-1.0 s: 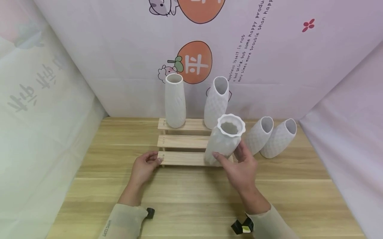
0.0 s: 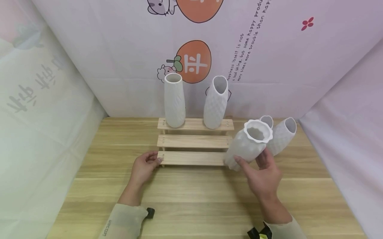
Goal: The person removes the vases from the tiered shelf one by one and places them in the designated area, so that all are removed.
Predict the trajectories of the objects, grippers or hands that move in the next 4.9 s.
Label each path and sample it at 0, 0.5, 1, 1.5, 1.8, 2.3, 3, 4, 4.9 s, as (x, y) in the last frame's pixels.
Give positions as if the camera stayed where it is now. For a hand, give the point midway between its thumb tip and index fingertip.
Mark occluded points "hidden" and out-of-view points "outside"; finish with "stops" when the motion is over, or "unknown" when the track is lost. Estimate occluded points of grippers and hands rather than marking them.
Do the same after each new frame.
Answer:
wide white vase with scalloped rim: (247, 145) (259, 148) (269, 151) (277, 153) (280, 153) (283, 154) stops
right hand: (251, 151) (261, 153) (273, 155) (279, 156) (282, 156) (286, 157) (286, 158) (293, 156) (305, 155)

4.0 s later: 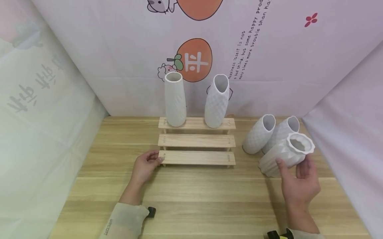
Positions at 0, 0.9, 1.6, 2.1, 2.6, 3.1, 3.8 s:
right hand: (296, 156) (308, 155) (285, 151) (264, 144) (252, 138) (242, 133) (231, 123)

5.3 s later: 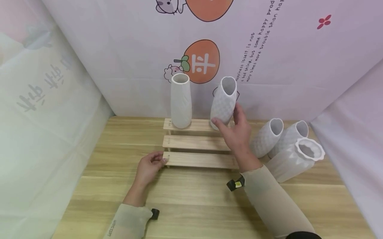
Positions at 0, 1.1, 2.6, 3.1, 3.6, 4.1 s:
white diamond-textured vase: (223, 104) (225, 105) (241, 120) (247, 127) (254, 135) (262, 144)
right hand: (227, 110) (227, 112) (242, 127) (247, 134) (253, 142) (261, 150)

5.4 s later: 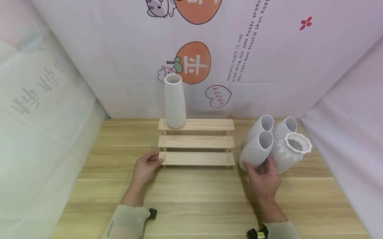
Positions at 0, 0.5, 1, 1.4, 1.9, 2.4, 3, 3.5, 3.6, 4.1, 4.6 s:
right hand: (257, 156) (255, 157) (254, 157) (254, 157) (258, 157) (267, 155) (260, 159) (250, 159) (245, 159) (231, 157) (219, 153)

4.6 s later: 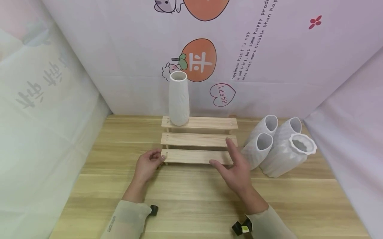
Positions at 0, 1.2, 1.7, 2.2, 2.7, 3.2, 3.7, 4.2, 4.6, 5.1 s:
tall tapered white vase with round rim: (179, 98) (179, 98) (179, 98) (179, 98) (179, 99) (179, 99) (181, 100) (186, 104) (191, 108) (199, 113)
right hand: (223, 152) (204, 128) (196, 120) (189, 112) (184, 107) (183, 106) (184, 108) (189, 111) (193, 116) (201, 121)

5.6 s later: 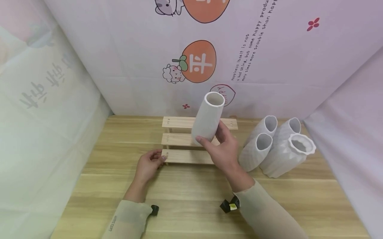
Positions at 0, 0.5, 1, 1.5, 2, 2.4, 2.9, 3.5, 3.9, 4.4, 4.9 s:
tall tapered white vase with round rim: (208, 119) (218, 128) (228, 140) (237, 149) (248, 162) (258, 169) (268, 173) (273, 171) stops
right hand: (209, 128) (217, 137) (227, 148) (235, 158) (245, 171) (254, 179) (266, 181) (270, 179) (271, 177) (273, 177) (275, 177)

